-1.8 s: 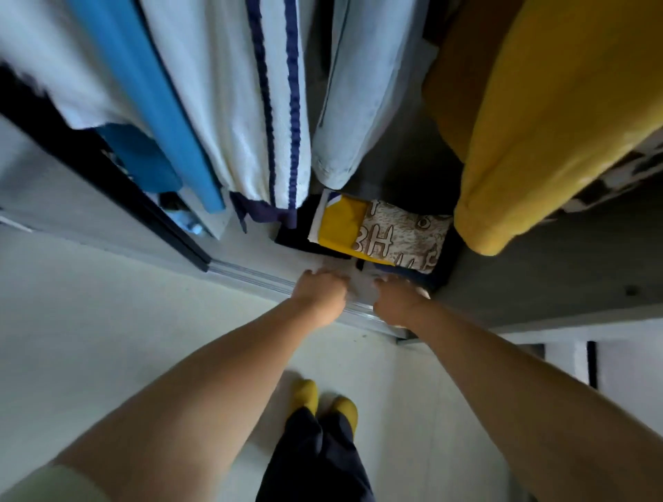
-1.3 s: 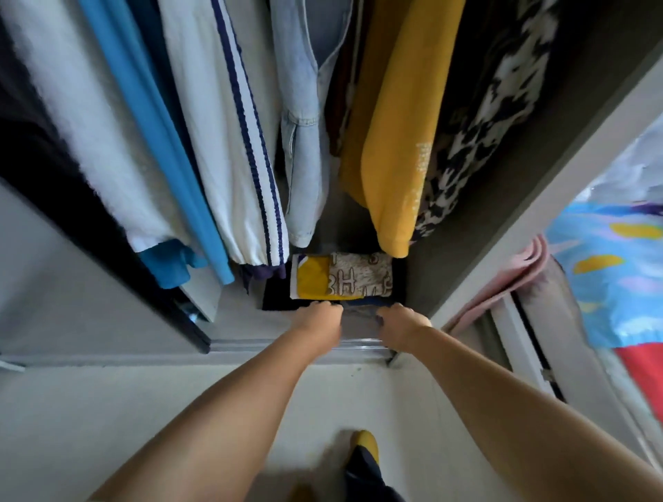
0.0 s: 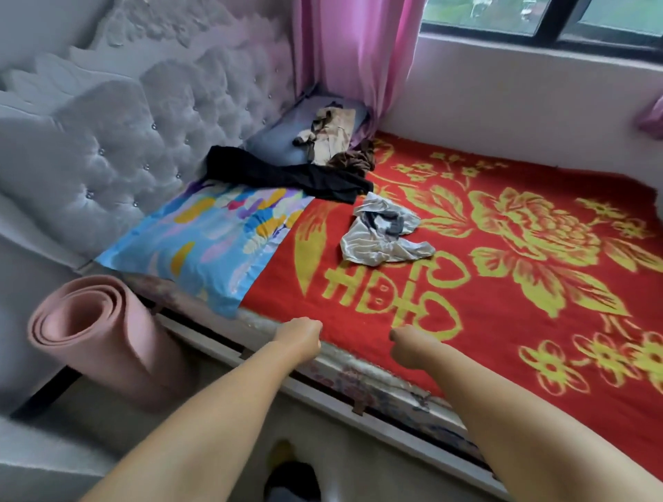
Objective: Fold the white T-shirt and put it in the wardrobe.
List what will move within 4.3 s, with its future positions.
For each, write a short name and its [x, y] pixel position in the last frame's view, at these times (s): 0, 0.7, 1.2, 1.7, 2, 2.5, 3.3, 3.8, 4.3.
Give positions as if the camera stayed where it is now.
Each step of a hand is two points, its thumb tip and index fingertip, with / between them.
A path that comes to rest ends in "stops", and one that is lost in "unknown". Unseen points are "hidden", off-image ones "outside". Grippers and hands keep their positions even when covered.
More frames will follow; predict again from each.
white T-shirt with dark lettering: [381, 232] [381, 232] [384, 228] [376, 211] [373, 203] [430, 166] [472, 162] [497, 122] [469, 168]
left hand: [312, 333]/[315, 331] [328, 259]/[328, 263] [351, 257]/[354, 255] [352, 219]/[353, 219] [340, 186]/[342, 192] [391, 90]/[398, 86] [453, 11]/[460, 18] outside/[476, 19] [509, 41]/[517, 41]
right hand: [404, 342]/[395, 342] [373, 263]/[373, 268] [371, 264]/[370, 257] [388, 226]/[382, 224] [408, 177]/[399, 175] [523, 95]/[510, 90] [624, 12]/[613, 23] [616, 35]/[597, 48] [536, 25]/[523, 53]

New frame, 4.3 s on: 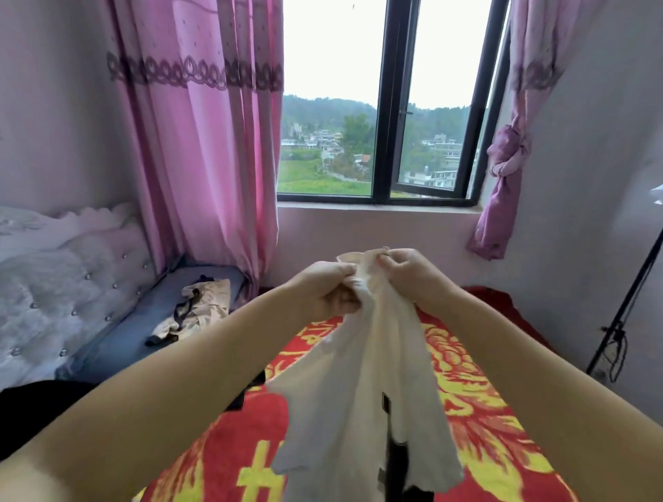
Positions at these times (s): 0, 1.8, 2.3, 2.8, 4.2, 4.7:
white T-shirt with dark lettering: [363, 398] [262, 365] [290, 357] [318, 343] outside outside
left hand: [354, 273]/[363, 276] [288, 257]/[290, 262] [265, 247]/[260, 247] [292, 247]/[287, 253] outside outside

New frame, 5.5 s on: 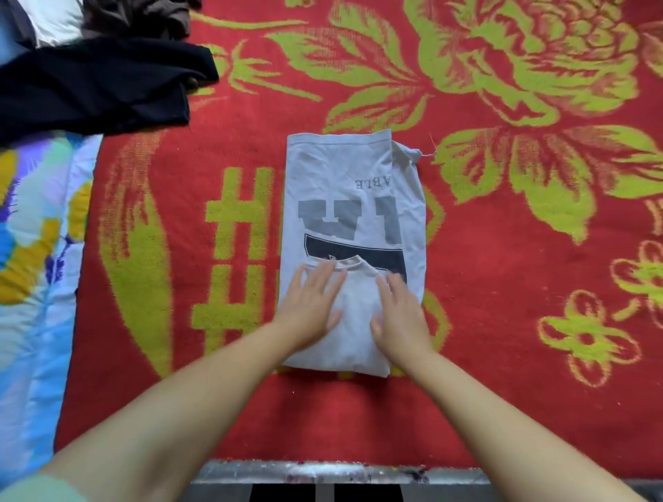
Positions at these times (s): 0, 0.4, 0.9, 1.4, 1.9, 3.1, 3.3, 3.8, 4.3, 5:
white T-shirt with dark lettering: [352, 248] [351, 243] [348, 283] [349, 268] [351, 287] [350, 263] [351, 267] [352, 261] [309, 318] outside
left hand: [337, 314]/[336, 270] [313, 347]/[328, 321] [307, 338]/[312, 345] [304, 392]/[327, 328] [294, 319]/[307, 331] [328, 249]/[319, 226] [293, 253]/[272, 228] [320, 286]/[337, 263] [262, 324]/[288, 271] outside
right hand: [372, 326]/[379, 280] [379, 383]/[354, 329] [395, 339]/[364, 337] [396, 384]/[366, 322] [403, 319]/[387, 323] [373, 242]/[373, 222] [409, 245]/[412, 217] [378, 287]/[357, 252] [372, 297]/[317, 266] outside

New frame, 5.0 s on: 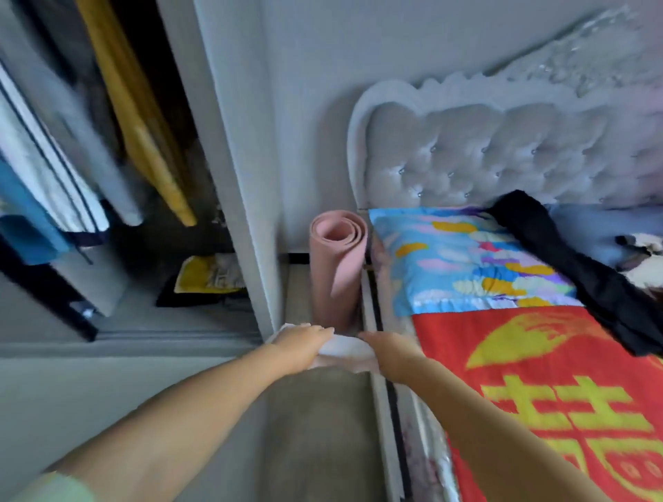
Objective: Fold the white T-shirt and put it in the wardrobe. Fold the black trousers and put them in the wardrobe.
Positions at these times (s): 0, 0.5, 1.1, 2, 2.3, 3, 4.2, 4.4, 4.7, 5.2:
white T-shirt with dark lettering: [340, 350] [56, 424] [138, 332] [227, 263] [219, 262] [219, 262] hidden hidden hidden hidden
left hand: [323, 357]/[330, 329] [51, 430]/[81, 390] [123, 350]/[139, 346] [218, 287]/[223, 270] [199, 293]/[206, 276] [130, 274]/[136, 262] [287, 319]/[314, 314] [354, 336]/[380, 331] [431, 353]/[454, 347] [478, 299]/[490, 296]
right hand: [368, 363]/[356, 333] [113, 418]/[114, 393] [173, 343]/[167, 335] [253, 287]/[245, 272] [240, 283]/[236, 267] [154, 272]/[153, 262] [318, 394]/[335, 381] [403, 442]/[415, 424] [498, 444]/[504, 425] [537, 348]/[535, 339]

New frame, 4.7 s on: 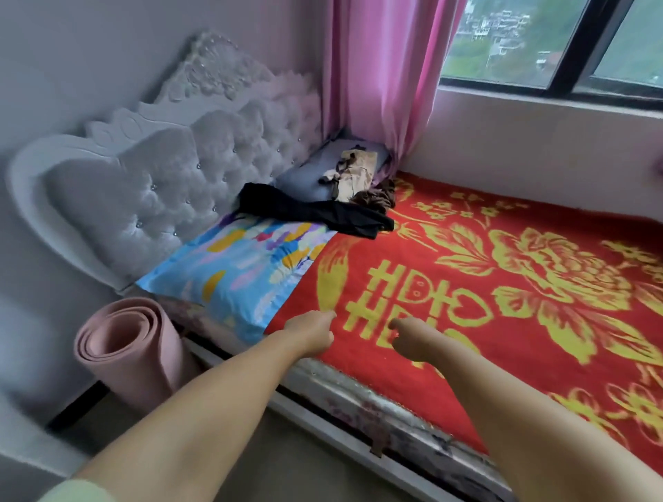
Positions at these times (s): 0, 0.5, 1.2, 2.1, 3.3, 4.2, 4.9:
black trousers: [313, 211] [313, 211] [313, 211] [298, 230] [425, 222] [424, 191] [413, 193]
left hand: [330, 327]/[335, 309] [310, 269]/[312, 261] [286, 248]/[282, 241] [284, 253]/[281, 248] [407, 226]/[403, 235] [443, 83]/[451, 100] [444, 118]/[452, 107]
right hand: [400, 334]/[390, 323] [360, 268]/[353, 265] [303, 239]/[298, 239] [296, 234]/[295, 235] [429, 208]/[424, 209] [464, 119]/[468, 102] [472, 121]/[455, 113]

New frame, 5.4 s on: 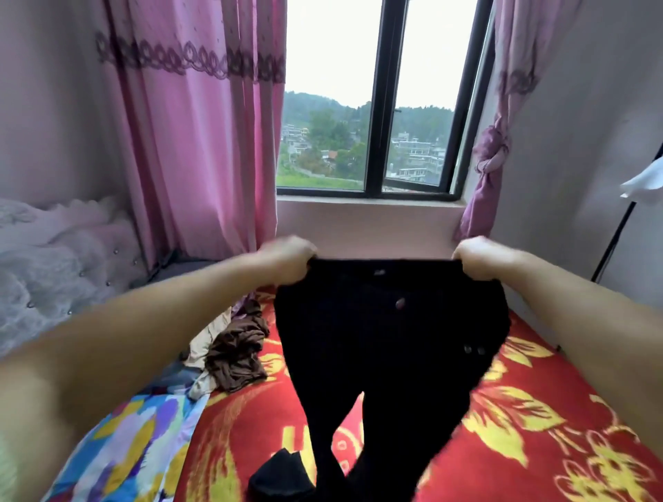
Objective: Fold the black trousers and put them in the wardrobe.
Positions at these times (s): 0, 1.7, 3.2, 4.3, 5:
black trousers: [383, 357] [332, 324] outside outside outside
left hand: [299, 262]/[306, 271] [348, 184]/[362, 179] outside outside outside
right hand: [471, 263]/[455, 267] [395, 322]/[386, 311] [535, 489]/[531, 485] outside outside

